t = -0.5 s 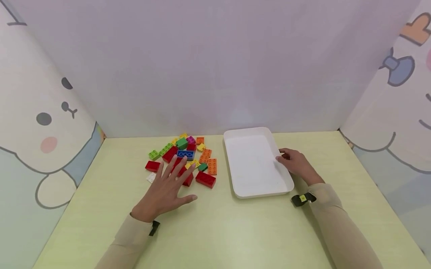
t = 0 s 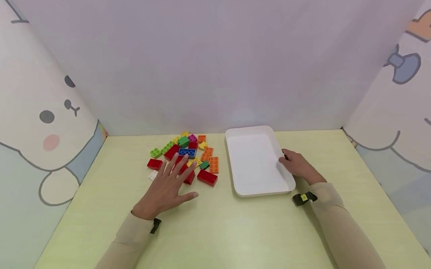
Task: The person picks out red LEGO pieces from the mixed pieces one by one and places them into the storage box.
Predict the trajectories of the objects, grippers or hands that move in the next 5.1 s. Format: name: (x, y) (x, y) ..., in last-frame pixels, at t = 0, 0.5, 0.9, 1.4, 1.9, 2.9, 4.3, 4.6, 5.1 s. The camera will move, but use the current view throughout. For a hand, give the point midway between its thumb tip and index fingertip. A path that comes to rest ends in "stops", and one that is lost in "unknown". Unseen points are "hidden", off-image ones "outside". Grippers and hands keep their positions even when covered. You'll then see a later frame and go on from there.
small red LEGO brick: (155, 164) (155, 164) (155, 164) (155, 164) (155, 164) (157, 164) (154, 154) (156, 157) (160, 157)

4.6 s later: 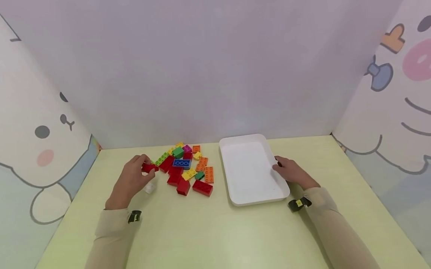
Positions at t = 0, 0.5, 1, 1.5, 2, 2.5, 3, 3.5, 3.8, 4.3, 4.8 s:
small red LEGO brick: (150, 167) (155, 168) (176, 166) (190, 163) (201, 159) (217, 157) (233, 155) (239, 152) (245, 149) (253, 142) (256, 145)
left hand: (158, 168) (164, 170) (182, 172) (195, 169) (206, 164) (222, 162) (237, 161) (243, 158) (249, 153) (258, 145) (260, 147)

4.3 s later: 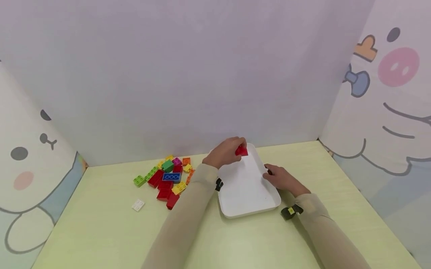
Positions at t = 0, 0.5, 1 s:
small red LEGO brick: (242, 151) (245, 154) (247, 158)

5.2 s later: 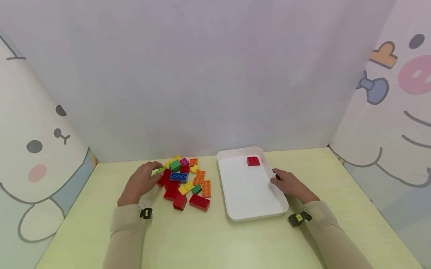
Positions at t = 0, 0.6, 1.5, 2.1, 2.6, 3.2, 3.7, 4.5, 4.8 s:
long red LEGO brick: (164, 177) (163, 176) (159, 173) (160, 169) (173, 162) (186, 155) (193, 157) (221, 159) (232, 160)
left hand: (169, 172) (170, 177) (165, 173) (167, 169) (182, 162) (194, 155) (201, 157) (227, 161) (238, 161)

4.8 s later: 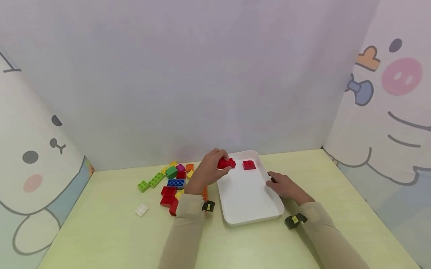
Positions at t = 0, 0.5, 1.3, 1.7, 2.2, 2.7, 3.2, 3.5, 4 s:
long red LEGO brick: (227, 164) (235, 162) (242, 158) (238, 160) (235, 165) stops
left hand: (233, 165) (241, 165) (247, 161) (243, 162) (241, 167) (241, 169) (242, 169) (243, 158) (232, 152)

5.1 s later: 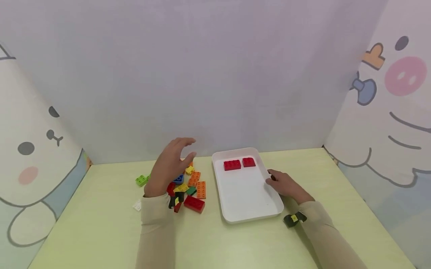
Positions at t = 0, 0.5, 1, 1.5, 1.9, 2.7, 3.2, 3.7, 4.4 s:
red LEGO brick: (171, 188) (171, 188) (171, 188) (171, 188) (171, 188) (171, 188) (166, 186) (163, 180) (173, 157)
left hand: (199, 148) (164, 154) (160, 161) (163, 173) (168, 184) (168, 187) (168, 187) (165, 181) (176, 159)

